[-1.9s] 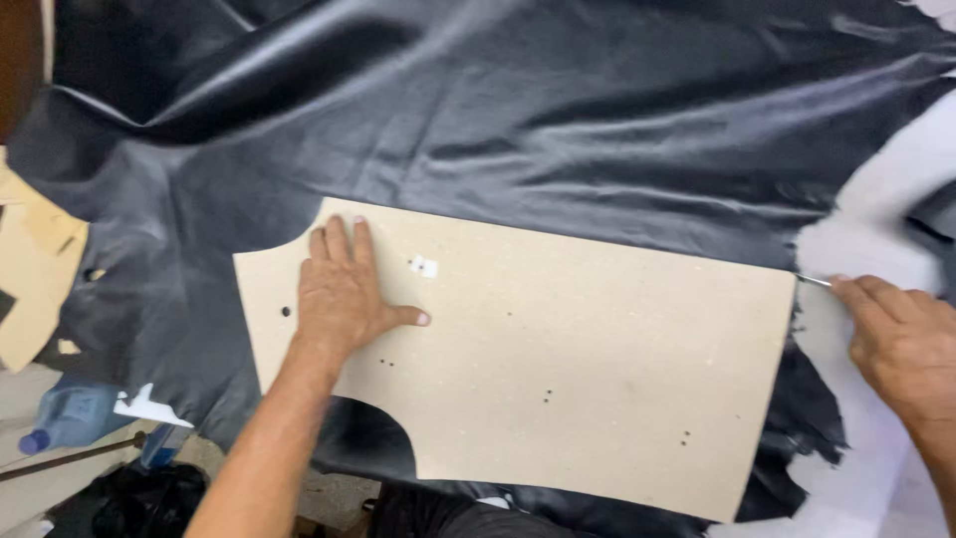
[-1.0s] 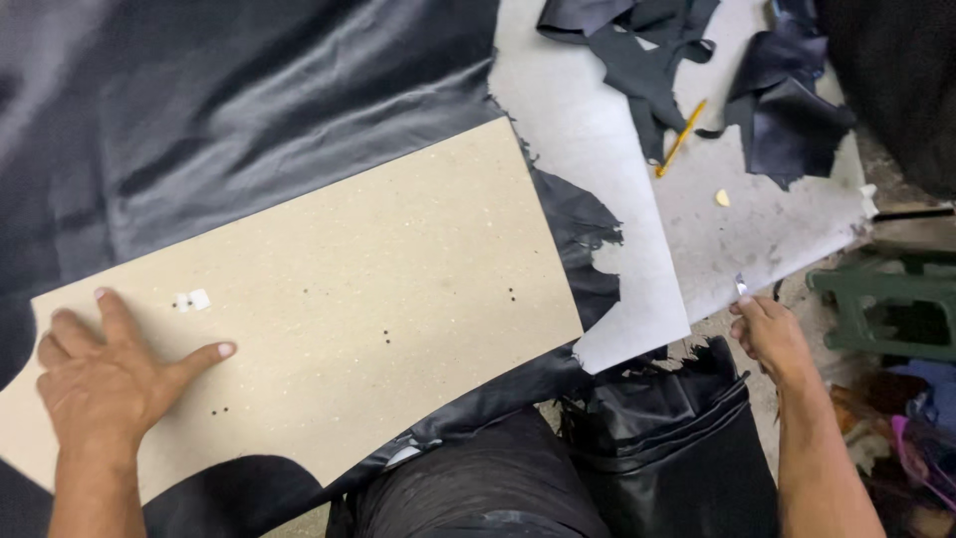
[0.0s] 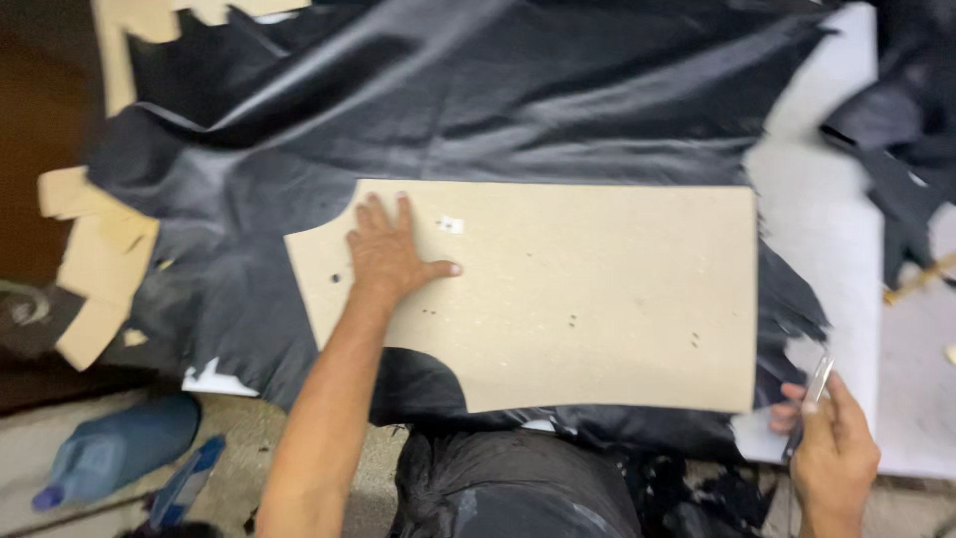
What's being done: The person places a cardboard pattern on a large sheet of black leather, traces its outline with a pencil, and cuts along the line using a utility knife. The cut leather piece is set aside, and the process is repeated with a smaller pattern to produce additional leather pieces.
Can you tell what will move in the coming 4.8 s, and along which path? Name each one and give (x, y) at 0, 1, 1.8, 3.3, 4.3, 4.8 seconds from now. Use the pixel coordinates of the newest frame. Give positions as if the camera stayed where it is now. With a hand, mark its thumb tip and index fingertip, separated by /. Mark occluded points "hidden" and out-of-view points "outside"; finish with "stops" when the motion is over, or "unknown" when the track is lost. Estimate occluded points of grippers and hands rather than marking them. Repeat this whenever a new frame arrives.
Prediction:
metal utility knife: (814, 389) (795, 304) (751, 265) (510, 416) (804, 438) (429, 351)
left hand: (460, 274)/(396, 190) (543, 283)/(507, 199) (721, 351)/(724, 246) (478, 380)/(498, 308) (469, 398)/(500, 304) (381, 238)/(387, 236)
right hand: (809, 406)/(823, 378) (791, 315)/(799, 305) (748, 273)/(753, 262) (539, 432)/(515, 411) (815, 448)/(817, 435) (430, 369)/(436, 351)

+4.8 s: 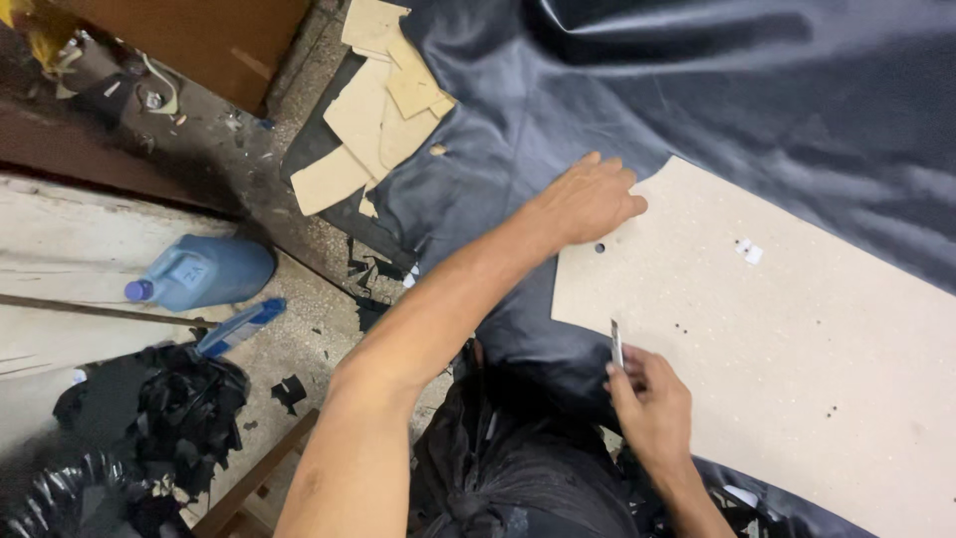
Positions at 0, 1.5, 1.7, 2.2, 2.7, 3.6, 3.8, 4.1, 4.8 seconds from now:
metal utility knife: (617, 348) (570, 355) (579, 347) (677, 481) (797, 441) (587, 196) (659, 199) (711, 138) (726, 468)
left hand: (629, 212)/(630, 211) (594, 255)/(666, 226) (601, 262)/(662, 226) (557, 303)/(649, 227) (599, 297)/(633, 231) (622, 320)/(618, 236) (621, 320)/(620, 233) (623, 321)/(622, 234) (608, 297)/(611, 230)
right hand: (613, 368)/(621, 351) (580, 384)/(580, 356) (617, 381)/(596, 341) (678, 496)/(686, 480) (797, 453)/(813, 432) (611, 221)/(592, 189) (661, 223)/(634, 195) (718, 153)/(676, 145) (724, 465)/(735, 435)

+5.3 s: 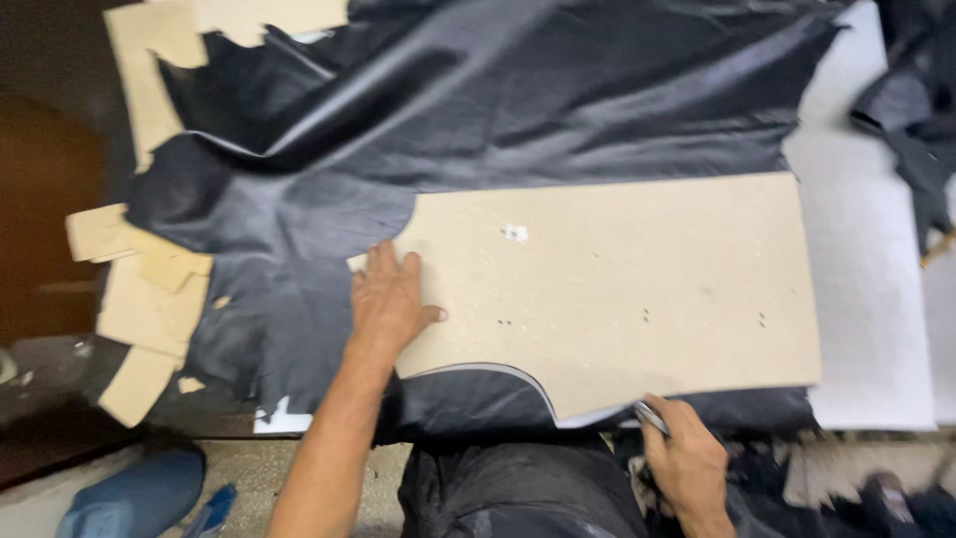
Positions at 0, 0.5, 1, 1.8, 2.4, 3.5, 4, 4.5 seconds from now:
large cardboard pattern: (605, 284) (590, 273) (335, 51) (299, 112) stops
metal utility knife: (651, 417) (682, 379) (710, 344) (808, 333) (821, 343) (819, 327) (652, 268) (632, 303)
black leather garment panel: hidden hidden (617, 277) (617, 277) (642, 258) (638, 273) (517, 298) (414, 276)
left hand: (444, 315)/(412, 266) (403, 235)/(396, 222) (185, 193)/(195, 177) (411, 295)/(375, 256) (704, 353)/(721, 278) (622, 369)/(623, 304) (386, 294)/(354, 255) (395, 299)/(363, 260)
right hand: (645, 413)/(651, 394) (644, 321)/(649, 301) (709, 342)/(717, 321) (781, 329)/(806, 338) (784, 340)/(786, 342) (783, 327)/(791, 330) (630, 281)/(643, 269) (601, 304)/(626, 283)

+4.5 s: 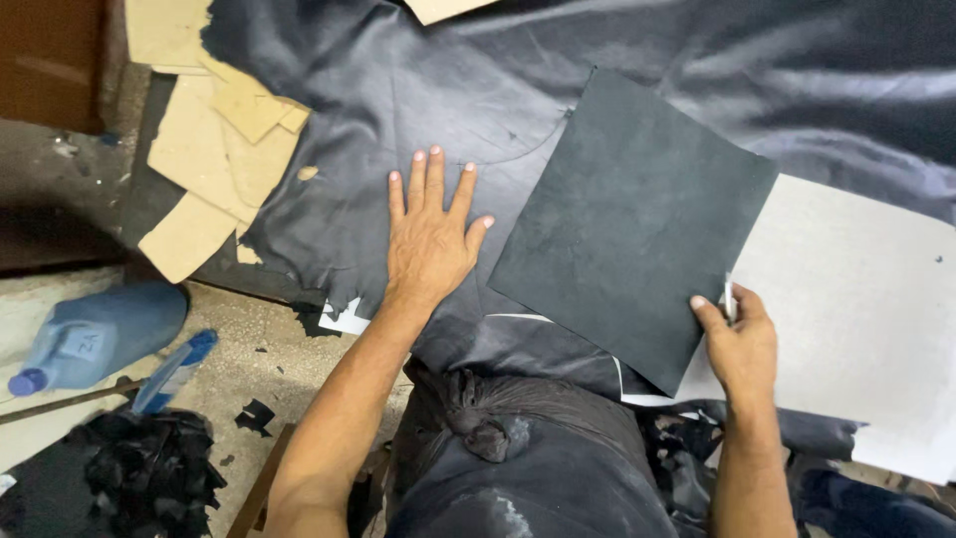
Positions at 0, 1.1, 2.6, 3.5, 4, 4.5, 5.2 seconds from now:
metal utility knife: (729, 300) outside (878, 348) (778, 407) (727, 334) (758, 354) outside
large black leather hide: (702, 60) (702, 60) (635, 80) (654, 61) (650, 88) (659, 77) (675, 41)
ragged black leather scrap strip: hidden hidden (789, 356) (739, 399) (816, 357) (789, 349) hidden
left hand: (490, 221)/(468, 165) (482, 222)/(466, 173) (639, 367)/(626, 357) (642, 321)/(643, 288) (635, 308)/(620, 290) (628, 320)/(609, 291) (437, 292)/(440, 277)
right hand: (697, 292)/(727, 277) outside (863, 346)/(874, 345) (779, 404)/(789, 407) (741, 353)/(740, 323) (783, 382)/(770, 358) (926, 157)/(938, 169)

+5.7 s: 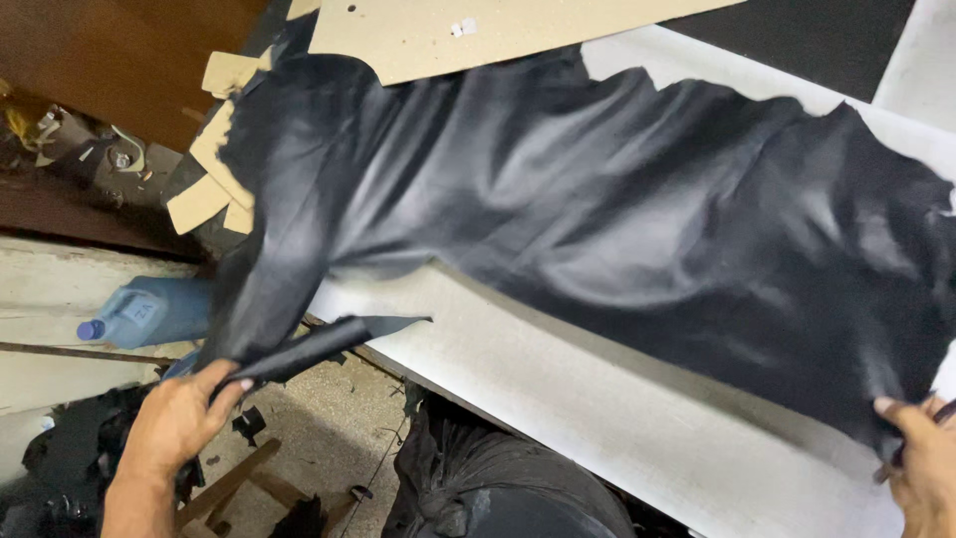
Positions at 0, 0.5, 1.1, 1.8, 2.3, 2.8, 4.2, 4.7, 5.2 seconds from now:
metal utility knife: (941, 414) (882, 513) outside hidden hidden hidden hidden hidden outside
large black leather hide: (597, 202) (569, 283) (561, 282) (568, 307) (572, 307) (563, 297) (548, 285) stops
left hand: (246, 382)/(234, 365) (349, 449)/(339, 429) (334, 208)/(312, 171) (359, 171)/(335, 135) (358, 157)/(343, 136) (361, 144)/(339, 123) (442, 318)/(460, 244) (436, 237)/(435, 173) (436, 207)/(434, 156)
right hand: (880, 396)/(892, 407) (840, 511)/outside (955, 476)/outside unknown

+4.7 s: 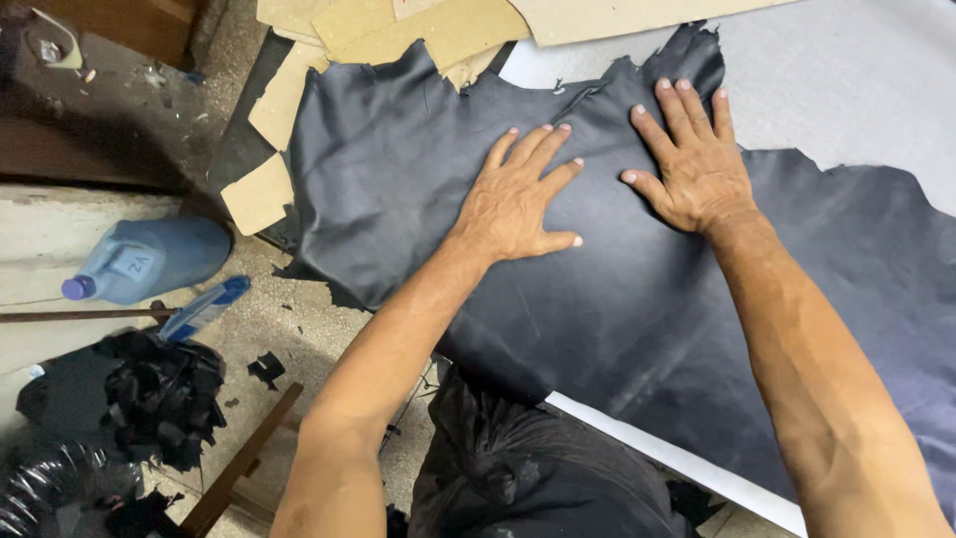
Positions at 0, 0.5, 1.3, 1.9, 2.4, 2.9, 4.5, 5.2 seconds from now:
left hand: (574, 244)/(577, 162) (570, 203)/(578, 140) (774, 439)/(785, 347) (765, 441)/(792, 387) (761, 442)/(810, 395) (940, 314)/outside (531, 211)/(512, 144) (574, 193)/(559, 143)
right hand: (616, 174)/(635, 104) (575, 319)/(611, 261) (909, 398)/outside (897, 396)/outside (902, 403)/outside (897, 414)/(953, 393) (814, 395)/(886, 396) (745, 372)/(814, 365)

